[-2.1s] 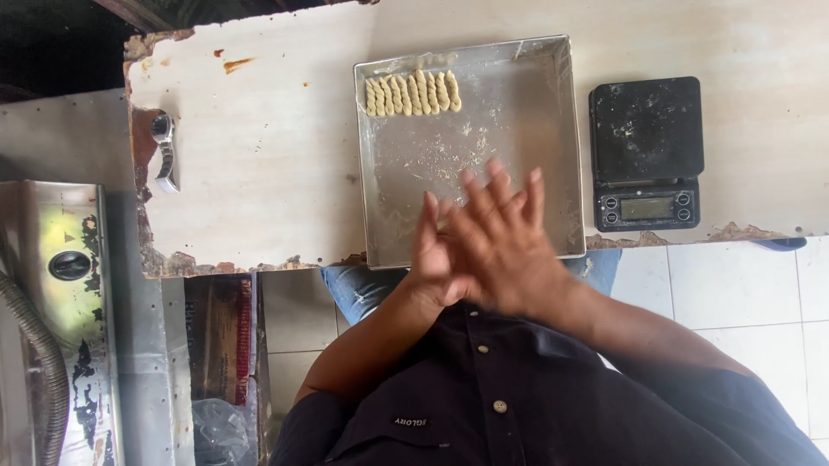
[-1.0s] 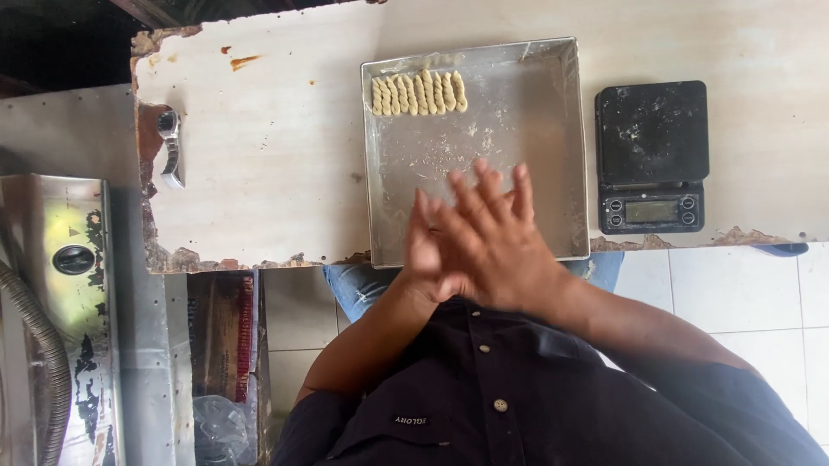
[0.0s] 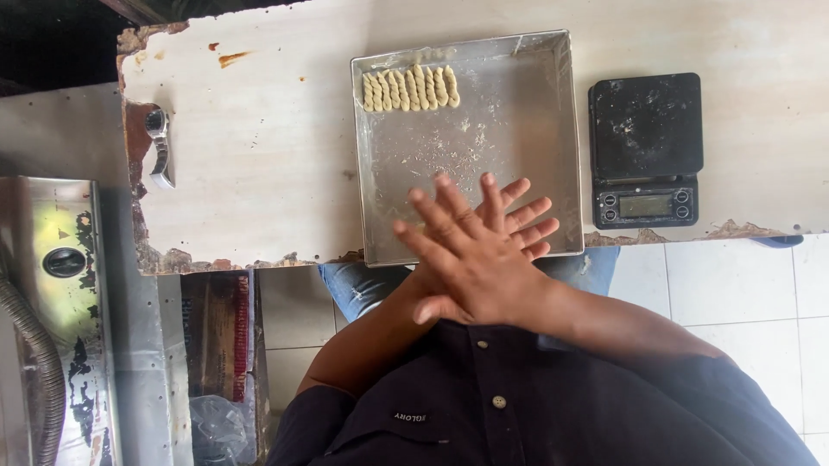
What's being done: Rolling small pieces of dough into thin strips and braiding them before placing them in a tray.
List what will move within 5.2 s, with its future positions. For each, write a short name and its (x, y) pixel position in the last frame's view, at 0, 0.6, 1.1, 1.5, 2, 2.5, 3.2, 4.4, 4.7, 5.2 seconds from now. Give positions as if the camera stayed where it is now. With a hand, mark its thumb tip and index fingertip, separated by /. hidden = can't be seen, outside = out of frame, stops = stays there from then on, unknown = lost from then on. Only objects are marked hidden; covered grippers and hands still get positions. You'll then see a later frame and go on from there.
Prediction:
left hand: (410, 315)/(396, 220) (424, 192)/(497, 182) (433, 186)/(516, 179) (439, 193)/(523, 184) (431, 244)/(492, 194) (416, 193)/(484, 184) (427, 183)/(510, 180) (413, 189)/(500, 178) (432, 185)/(517, 181) (420, 186)/(495, 170)
right hand: (448, 299)/(451, 182) (437, 293)/(437, 194) (413, 345)/(391, 257) (410, 340)/(386, 249) (423, 283)/(418, 177) (429, 285)/(429, 192) (492, 300)/(509, 145) (437, 282)/(441, 182) (429, 265)/(437, 165) (419, 319)/(409, 221)

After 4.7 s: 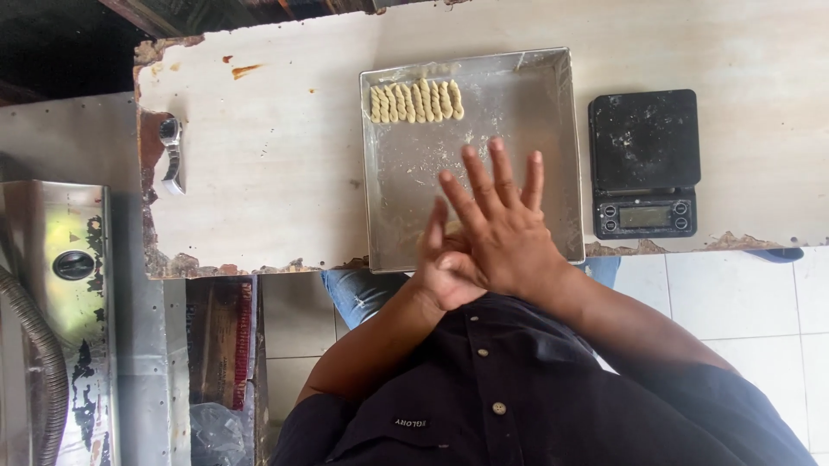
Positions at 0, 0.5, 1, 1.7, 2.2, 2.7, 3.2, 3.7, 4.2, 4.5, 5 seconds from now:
left hand: (435, 192)/(518, 188) (424, 192)/(496, 177) (399, 248)/(451, 184) (430, 191)/(511, 198) (403, 293)/(407, 193) (423, 196)/(508, 189) (464, 202)/(522, 189) (413, 283)/(438, 165) (419, 191)/(502, 188) (432, 189)/(464, 227) (430, 191)/(514, 188)
right hand: (432, 269)/(441, 172) (421, 323)/(413, 226) (417, 283)/(416, 182) (474, 264)/(488, 155) (420, 315)/(411, 217) (440, 264)/(453, 166) (412, 336)/(398, 240) (435, 272)/(443, 177) (443, 257)/(457, 168) (437, 248)/(453, 153) (486, 276)/(526, 134)

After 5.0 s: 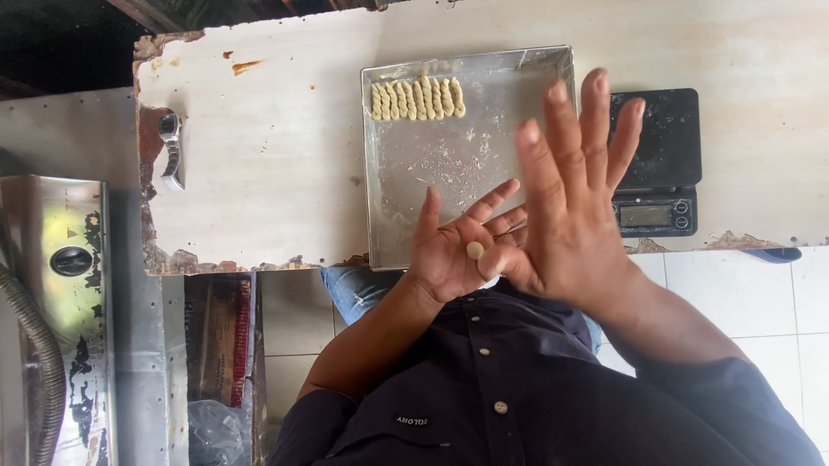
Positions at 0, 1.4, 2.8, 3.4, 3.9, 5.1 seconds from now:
left hand: (431, 188)/(515, 186) (442, 193)/(522, 183) (433, 189)/(514, 181) (448, 164)/(531, 165) (429, 188)/(514, 180) (444, 194)/(536, 188)
right hand: (488, 272)/(530, 129) (432, 261)/(440, 162) (424, 279)/(420, 179) (428, 292)/(433, 185) (425, 327)/(411, 236) (405, 334)/(390, 243)

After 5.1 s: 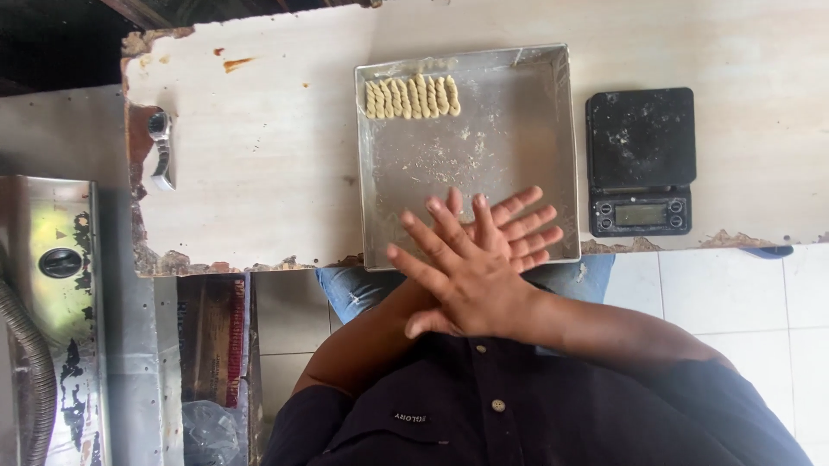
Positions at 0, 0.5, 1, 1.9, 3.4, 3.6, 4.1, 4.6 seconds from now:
left hand: (444, 198)/(536, 192) (439, 205)/(522, 186) (404, 200)/(460, 138) (435, 237)/(507, 176) (431, 194)/(480, 157) (433, 183)/(512, 167) (418, 288)/(416, 194) (430, 186)/(512, 183)
right hand: (405, 339)/(390, 248) (426, 274)/(426, 168) (414, 300)/(406, 192) (424, 279)/(413, 176) (423, 271)/(419, 170) (423, 300)/(413, 208) (441, 284)/(434, 170) (425, 274)/(431, 176)

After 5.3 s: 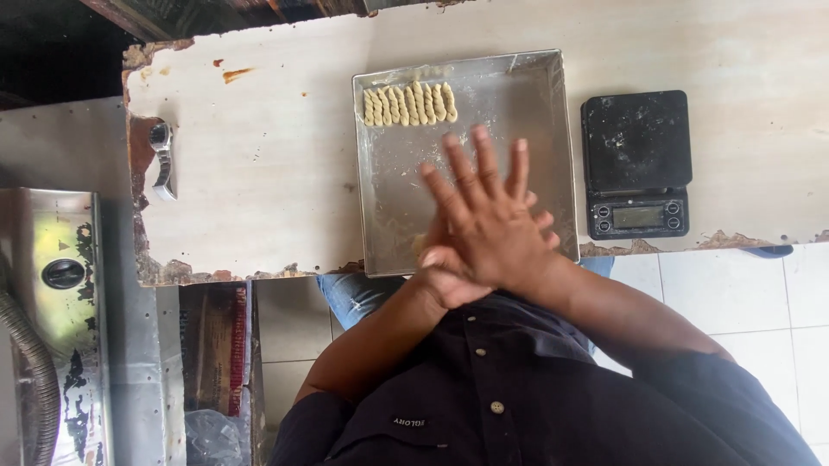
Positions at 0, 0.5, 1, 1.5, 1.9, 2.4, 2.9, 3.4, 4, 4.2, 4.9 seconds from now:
left hand: (437, 195)/(509, 173) (426, 191)/(489, 165) (442, 218)/(525, 195) (423, 272)/(427, 180) (409, 171)/(502, 155) (442, 226)/(492, 146) (439, 251)/(481, 170) (408, 235)/(453, 151) (456, 297)/(453, 177) (436, 251)/(465, 155) (442, 273)/(480, 192)
right hand: (424, 266)/(423, 161) (427, 294)/(424, 197) (401, 334)/(383, 244) (427, 306)/(418, 215) (558, 189)/(565, 79) (456, 289)/(459, 174) (503, 269)/(499, 134) (463, 351)/(449, 217) (450, 304)/(458, 199) (483, 321)/(478, 190) (525, 284)/(519, 139)

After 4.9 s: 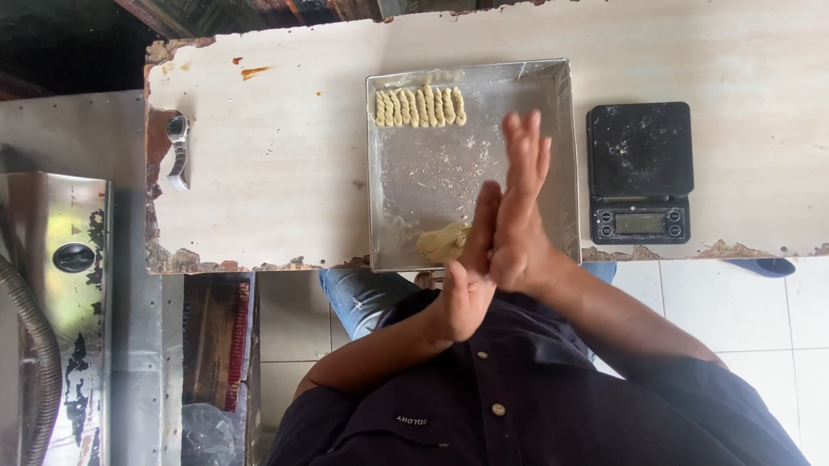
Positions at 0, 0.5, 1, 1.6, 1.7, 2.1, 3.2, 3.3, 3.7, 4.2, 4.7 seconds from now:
small piece of pale dough: hidden hidden hidden hidden (492, 243) (493, 245) (474, 256) (494, 251) (489, 240) (472, 241) (456, 243)
left hand: (444, 264)/(483, 189) (452, 273)/(477, 192) (429, 245)/(462, 179) (445, 251)/(478, 161) (447, 265)/(479, 183) (444, 276)/(479, 187) (428, 260)/(464, 174) (445, 282)/(482, 186) (438, 258)/(481, 180) (414, 225)/(453, 155) (430, 240)/(474, 171)
right hand: (523, 273)/(521, 135) (482, 331)/(487, 183) (461, 369)/(456, 240) (455, 271)/(508, 152) (520, 259)/(528, 127) (525, 255)/(540, 123) (477, 307)/(493, 178) (522, 263)/(538, 130) (511, 262)/(528, 131) (466, 362)/(455, 224) (448, 305)/(469, 192)

